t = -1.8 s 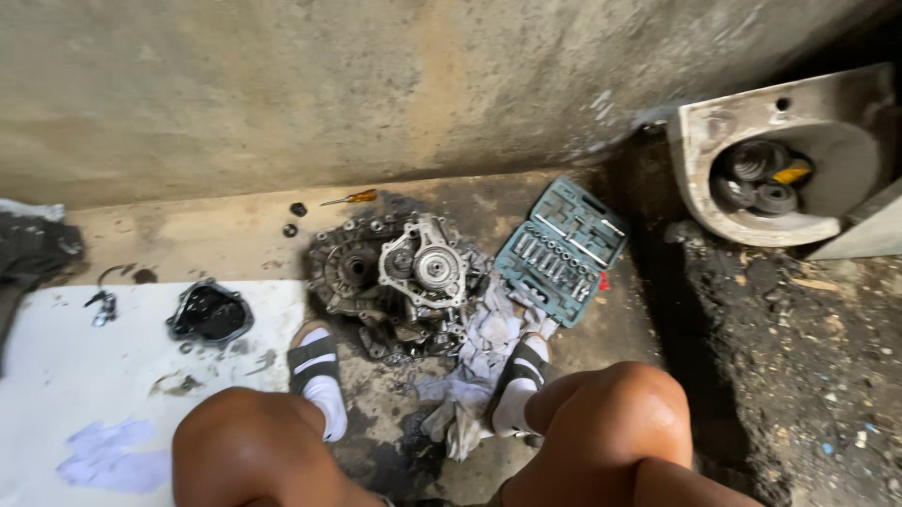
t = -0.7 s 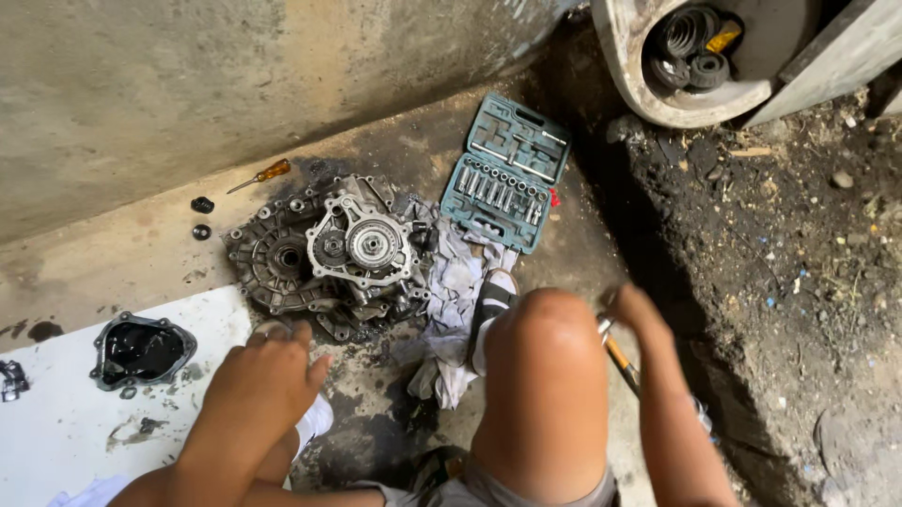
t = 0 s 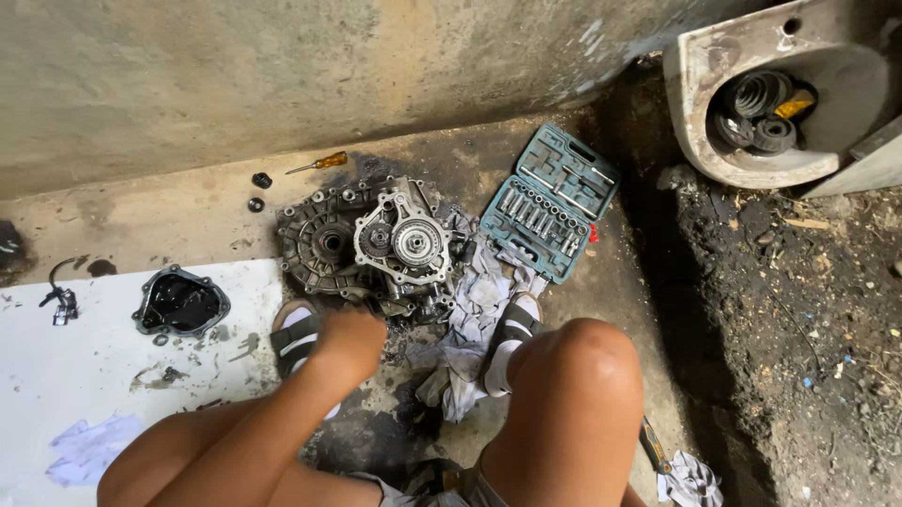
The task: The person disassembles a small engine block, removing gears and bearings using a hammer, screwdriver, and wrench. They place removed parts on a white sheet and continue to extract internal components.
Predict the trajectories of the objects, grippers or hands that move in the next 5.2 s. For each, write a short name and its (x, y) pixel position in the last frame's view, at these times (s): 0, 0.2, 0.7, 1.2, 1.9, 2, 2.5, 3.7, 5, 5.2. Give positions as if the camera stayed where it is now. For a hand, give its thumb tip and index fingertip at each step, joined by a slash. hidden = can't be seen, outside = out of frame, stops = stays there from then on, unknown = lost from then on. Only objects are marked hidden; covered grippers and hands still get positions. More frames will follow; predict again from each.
hammer with orange handle: (653, 445) (653, 445) (653, 445) (653, 445) (653, 445) (653, 445) (653, 445) (653, 445) (567, 307) (556, 293)
red-handled screwdriver: hidden hidden hidden hidden hidden (625, 403) (600, 406) (514, 301) (481, 298) (481, 298)
left hand: (364, 349)/(367, 340) (377, 371)/(380, 363) (413, 389)/(414, 376) (422, 270)/(425, 220) (401, 270)/(409, 208) (393, 269)/(398, 210) (375, 278)/(373, 207) (329, 303)/(306, 253) (369, 298)/(342, 260) (370, 303)/(344, 265)
right hand: (551, 395)/(557, 392) (609, 350)/(614, 347) (466, 253)/(460, 229) (485, 246)/(482, 221) (767, 285)/(756, 276) (717, 322)/(707, 325) (581, 402)/(599, 414) (501, 281)/(505, 279) (533, 292)/(541, 279) (532, 277)/(530, 265)

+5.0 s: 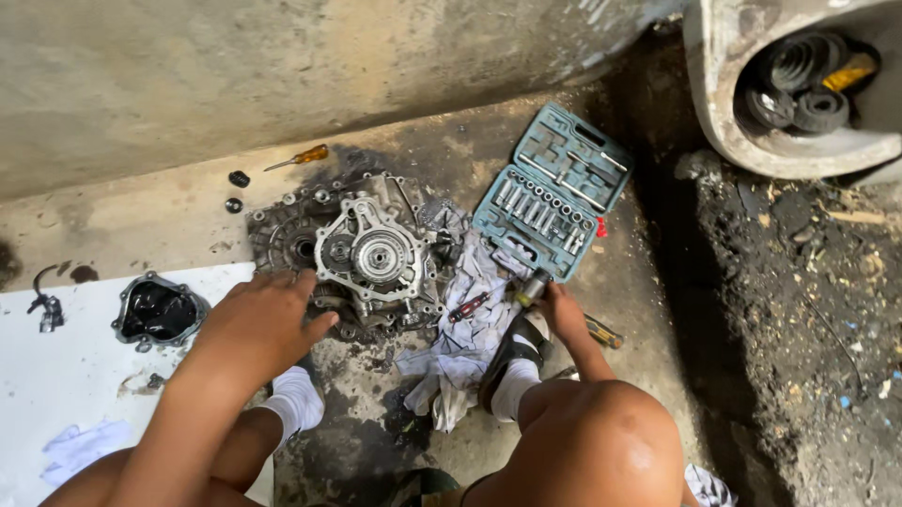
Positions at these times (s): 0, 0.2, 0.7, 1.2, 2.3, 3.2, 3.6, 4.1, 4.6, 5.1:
hammer with orange handle: (567, 313) (554, 298) stops
left hand: (329, 319)/(303, 275) (331, 324)/(306, 280) (340, 312)/(323, 279) (312, 308)/(304, 276) (384, 265)/(390, 240) (380, 273)/(393, 240) (394, 267)/(399, 236) (395, 266)/(394, 235) (400, 256)/(386, 236) (388, 271)/(391, 236)
right hand: (531, 295)/(541, 280) (529, 278)/(527, 265) (569, 235)/(563, 222) (521, 272)/(522, 255) (419, 269)/(423, 251) (391, 287)/(412, 218) (396, 286)/(411, 216) stops

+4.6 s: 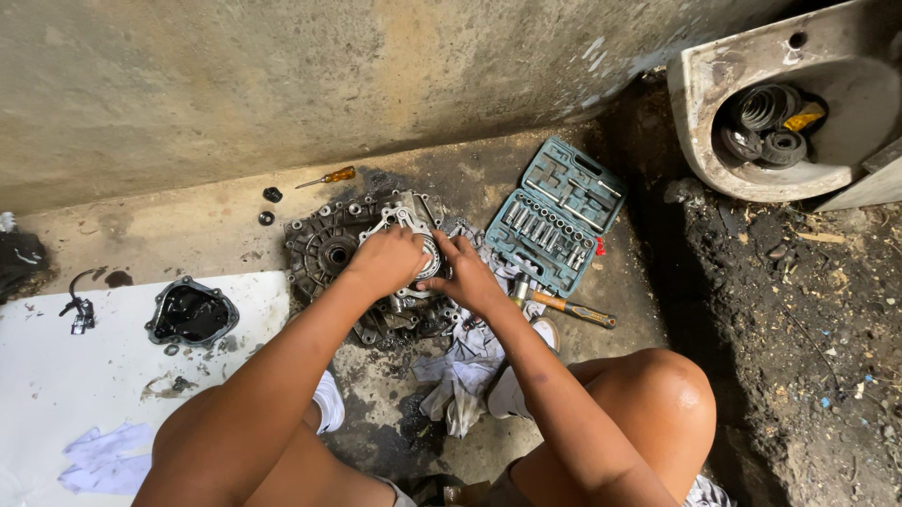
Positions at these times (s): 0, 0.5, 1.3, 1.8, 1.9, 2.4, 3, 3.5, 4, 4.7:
left hand: (428, 261)/(415, 244) (418, 274)/(421, 242) (419, 268)/(424, 237) (408, 268)/(419, 246) (407, 266)/(429, 237) (411, 272)/(424, 240) (418, 274)/(425, 238) (419, 271)/(418, 246) (425, 260)/(427, 240) (359, 241)/(333, 202)
right hand: (422, 290)/(435, 229) (426, 289)/(436, 228) (437, 284)/(448, 234) (434, 287)/(445, 233) (432, 286)/(442, 232) (433, 287)/(441, 229) (433, 286)/(442, 230) (434, 287)/(444, 233) (434, 286)/(444, 234) (445, 229)/(443, 250)

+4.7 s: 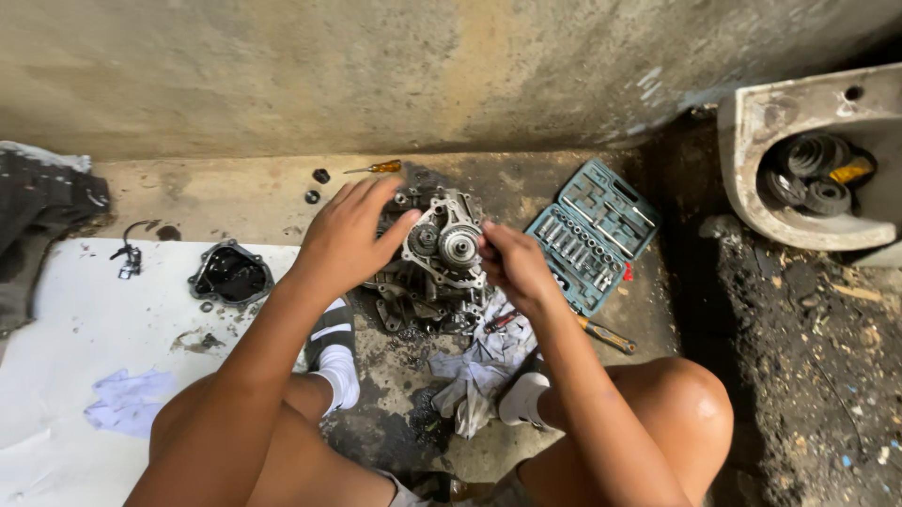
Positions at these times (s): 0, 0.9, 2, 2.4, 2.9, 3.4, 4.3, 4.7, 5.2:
left hand: (413, 220)/(393, 182) (430, 250)/(424, 230) (416, 248)/(426, 220) (422, 246)/(435, 213) (418, 245)/(418, 213) (408, 227)/(412, 201) (420, 248)/(428, 218) (433, 250)/(437, 223) (428, 253)/(420, 228)
right hand: (488, 226)/(482, 245) (450, 286)/(476, 221) stops

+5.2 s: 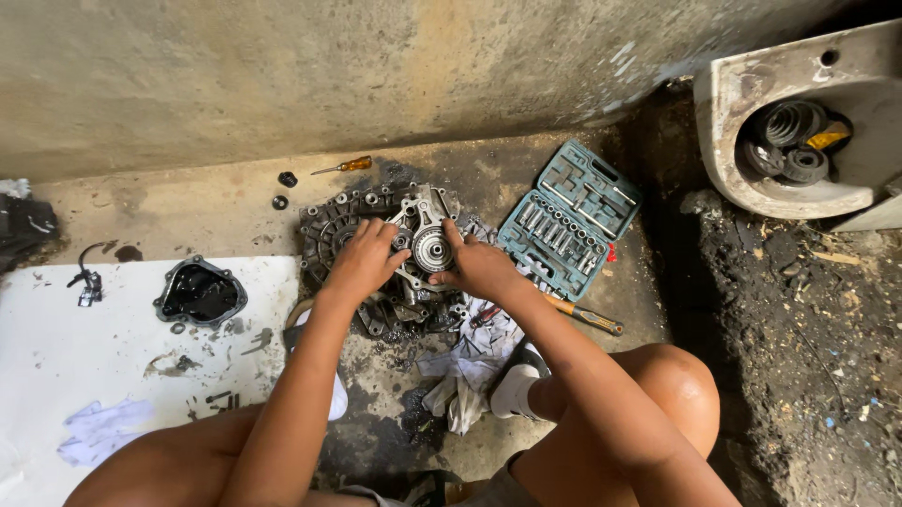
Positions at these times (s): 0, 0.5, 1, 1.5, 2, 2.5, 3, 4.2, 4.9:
small round metal bearing: (400, 241) (402, 241) (401, 242) (396, 240) (417, 283) (441, 320) (434, 325) (450, 316) (465, 321)
left hand: (405, 254)/(395, 229) (405, 252)/(401, 227) (404, 253)/(403, 224) (404, 242)/(391, 222) (409, 253)/(432, 268) (436, 298)/(457, 303) (430, 295)/(450, 300) (420, 303)/(450, 313) (448, 311)/(466, 306)
right hand: (430, 284)/(450, 216) (438, 288)/(455, 213) (441, 285)/(455, 214) (442, 284)/(455, 215) (464, 260)/(462, 238) (458, 324)/(452, 294) (457, 334)/(442, 310) (452, 342)/(460, 321) (469, 357)/(471, 302)

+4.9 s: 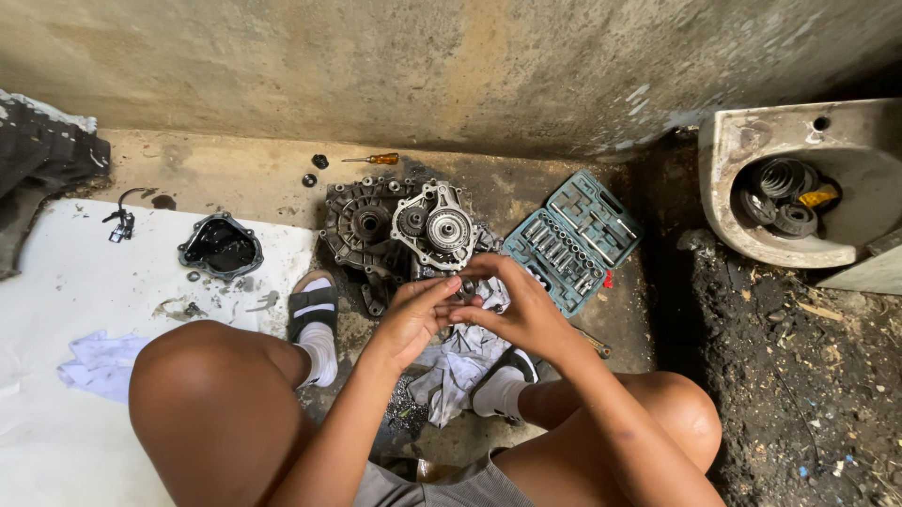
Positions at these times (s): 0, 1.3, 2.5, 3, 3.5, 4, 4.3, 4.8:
small round metal bearing: (464, 290) (161, 270) (246, 345) (204, 286) (212, 283) (214, 275) (210, 269) (213, 327)
left hand: (449, 282)/(466, 284) (174, 278)/(164, 261) (261, 332)/(248, 336) (221, 278)/(209, 276) (228, 277)/(214, 273) (228, 267)/(211, 262) (224, 258)/(209, 256) (226, 316)/(214, 316)
right hand: (463, 316)/(473, 267) (509, 299)/(513, 244) (563, 319)/(571, 288) (538, 314)/(541, 274) (540, 314)/(544, 275) (544, 321)/(547, 280) (548, 324)/(550, 280) (556, 329)/(560, 287)

